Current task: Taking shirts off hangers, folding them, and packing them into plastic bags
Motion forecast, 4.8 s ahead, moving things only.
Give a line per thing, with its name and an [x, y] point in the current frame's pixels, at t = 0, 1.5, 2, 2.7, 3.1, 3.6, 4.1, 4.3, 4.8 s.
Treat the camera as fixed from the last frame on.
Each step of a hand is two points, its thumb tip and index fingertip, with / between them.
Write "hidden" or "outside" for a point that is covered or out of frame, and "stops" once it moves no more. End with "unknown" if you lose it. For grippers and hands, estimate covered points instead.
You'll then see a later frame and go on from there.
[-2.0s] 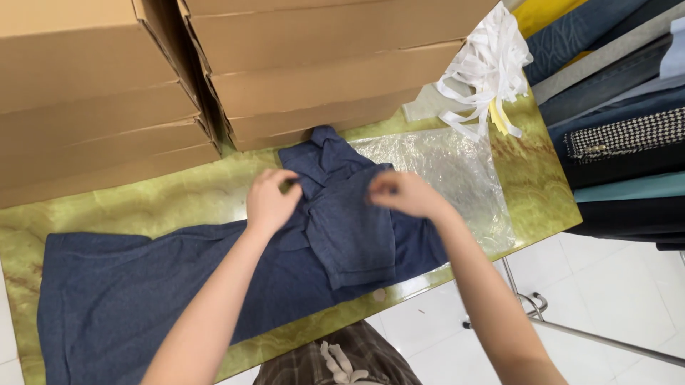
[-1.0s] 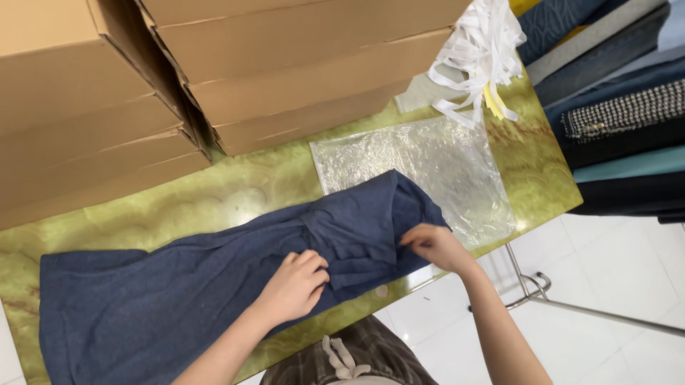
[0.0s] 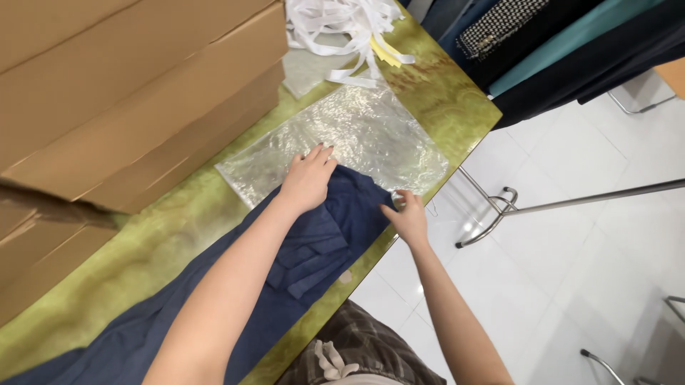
navy blue garment: [252, 294] [225, 317] [221, 320] [209, 322] [214, 325] [190, 339] [190, 347] [190, 349] [200, 324]
left hand: [320, 179]/[334, 166] [284, 211]/[302, 189] [281, 198]/[293, 192] [257, 217]/[265, 204] [276, 199]/[286, 197] [230, 248]/[240, 229] [218, 247]/[244, 226] [228, 246]/[254, 233] [210, 233]/[225, 209]
right hand: [380, 208]/[396, 192] [329, 248]/[344, 224] [327, 241]/[336, 227] [310, 240]/[320, 224] [297, 257]/[314, 233] [278, 280]/[280, 255] [271, 285]/[283, 257] [253, 300]/[272, 262] [265, 257]/[274, 230]

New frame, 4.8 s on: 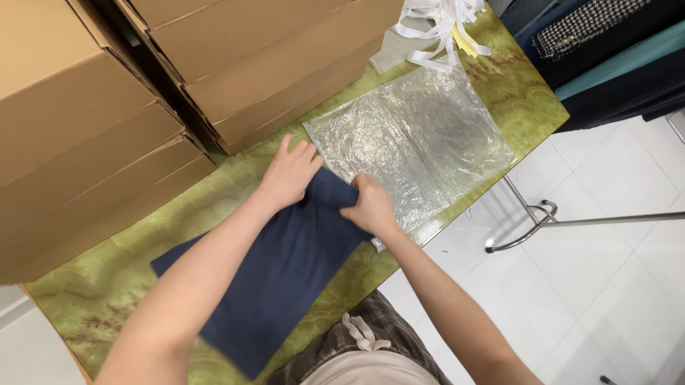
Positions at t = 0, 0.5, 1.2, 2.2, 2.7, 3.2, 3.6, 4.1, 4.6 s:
navy blue garment: [280, 262] [290, 238] [297, 243] [266, 260] [284, 255] [269, 233] [276, 240] [272, 228] [268, 244]
left hand: [295, 184]/[314, 163] [291, 196]/[305, 161] [308, 171]/[318, 162] [257, 225]/[283, 189] [262, 237]/[250, 203] [244, 252]/[206, 225] [244, 250]/[221, 223] [234, 246]/[225, 216] [251, 268]/[236, 254]
right hand: [342, 213]/[353, 190] [329, 211]/[343, 187] [332, 208]/[345, 180] [306, 248]/[320, 219] [304, 230]/[300, 194] [292, 215]/[266, 190] [284, 230]/[266, 192] [286, 216]/[272, 197] [275, 256]/[276, 223]

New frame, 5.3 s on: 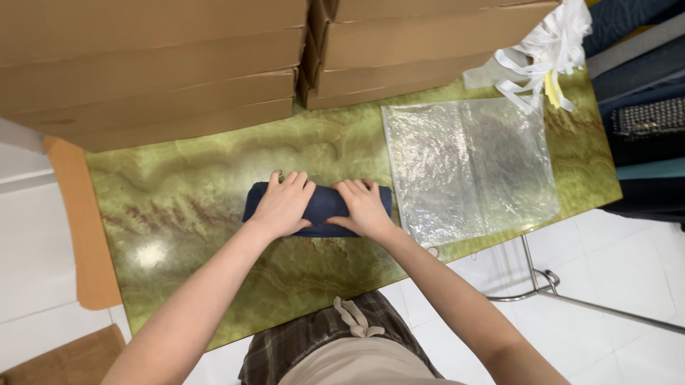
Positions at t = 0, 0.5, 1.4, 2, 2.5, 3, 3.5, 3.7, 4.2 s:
navy blue garment: [321, 209] [330, 187] [349, 190] [347, 196] [347, 196] [347, 196] [347, 196] [351, 199] [362, 198]
clear plastic zip bag: [469, 169] [471, 168] [476, 170] [479, 169] [480, 171] [494, 165] [492, 163] [494, 164] [488, 166]
left hand: [306, 225]/[308, 190] [337, 204]/[312, 183] [373, 203]/[345, 177] [407, 216]/[412, 196] [410, 210]/[409, 190] [416, 208]/[409, 190] [379, 176]/[369, 160] [359, 182]/[320, 174] [376, 194]/[352, 174]
right hand: [329, 224]/[333, 191] [397, 194]/[414, 178] [412, 202]/[417, 196] [412, 204]/[417, 196] [419, 188]/[423, 194] [496, 169]/[502, 185] [478, 175]/[484, 191] [469, 179]/[476, 192] [461, 186]/[468, 197]

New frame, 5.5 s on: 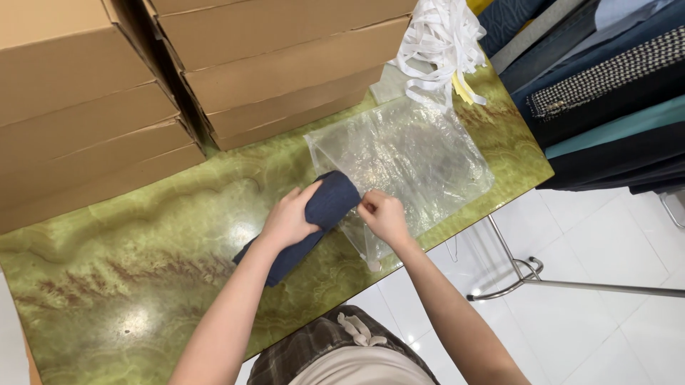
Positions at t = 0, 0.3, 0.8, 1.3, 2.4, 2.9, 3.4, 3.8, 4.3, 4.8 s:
navy blue garment: [303, 225] [309, 215] [332, 203] [344, 196] [398, 173] [402, 169] [416, 170] [451, 162] [462, 153] [458, 157]
clear plastic zip bag: [398, 173] [403, 178] [404, 186] [399, 180] [403, 175] [409, 165] [413, 154] [422, 135] [418, 143] [397, 168]
left hand: [320, 230]/[322, 181] [329, 218]/[342, 175] [362, 185]/[345, 161] [349, 222]/[317, 204] [417, 196]/[403, 196] [390, 181]/[384, 154] [415, 193]/[421, 143] [450, 180]/[463, 133] [444, 170]/[443, 135] [308, 145]/[296, 143]
right hand: [359, 206]/[365, 210] [366, 205]/[372, 215] [352, 219]/[360, 229] [359, 242]/[371, 246] [359, 242]/[372, 249] [357, 184]/[370, 169] [376, 170]/[381, 175] [391, 155]/[400, 159] [387, 155]/[392, 159] [370, 191]/[374, 192]

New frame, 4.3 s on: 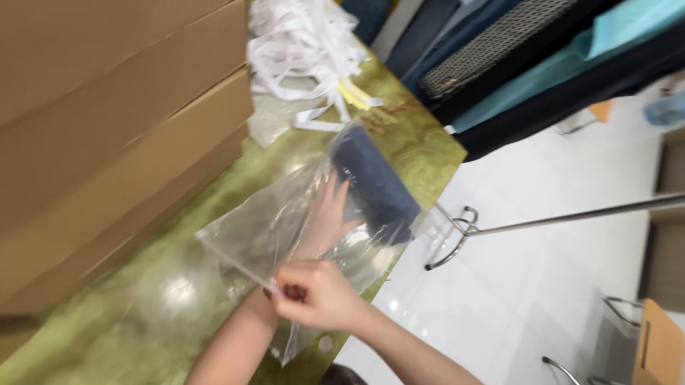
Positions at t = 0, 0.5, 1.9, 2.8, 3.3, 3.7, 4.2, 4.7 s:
clear plastic zip bag: [316, 230] [305, 247] [314, 245] [316, 267] [308, 247] stops
left hand: [359, 222]/[345, 183] [177, 269]/[160, 266] [286, 367]/[290, 368] [265, 323]/[230, 312] [270, 281]/[239, 261] [295, 232]/[274, 211] [295, 218]/[278, 194] [281, 244]/[257, 220]
right hand: [274, 294]/[283, 299] [277, 311]/[283, 306] outside/[309, 347] [346, 248]/[351, 219] [300, 214]/[307, 182] [296, 213]/[302, 180] [317, 231]/[319, 200] [347, 259]/[348, 229]

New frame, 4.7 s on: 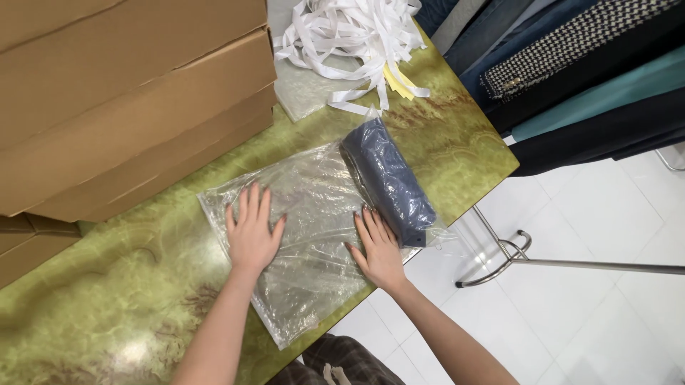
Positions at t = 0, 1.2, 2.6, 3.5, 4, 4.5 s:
navy blue garment: [387, 181] [387, 181] [403, 187] [386, 191] [386, 204] [386, 199]
clear plastic zip bag: [314, 222] [332, 242] [423, 177] [417, 167] [402, 178] [408, 177]
left hand: [285, 216]/[268, 188] [265, 272]/[267, 268] [423, 153]/[424, 128] [354, 134]/[355, 144] [349, 175]/[334, 166] [390, 179]/[379, 157]
right hand: [348, 246]/[355, 216] [362, 314]/[361, 260] [487, 182]/[482, 184] [475, 157]/[473, 160] [450, 140]/[457, 125] [412, 180]/[421, 163]

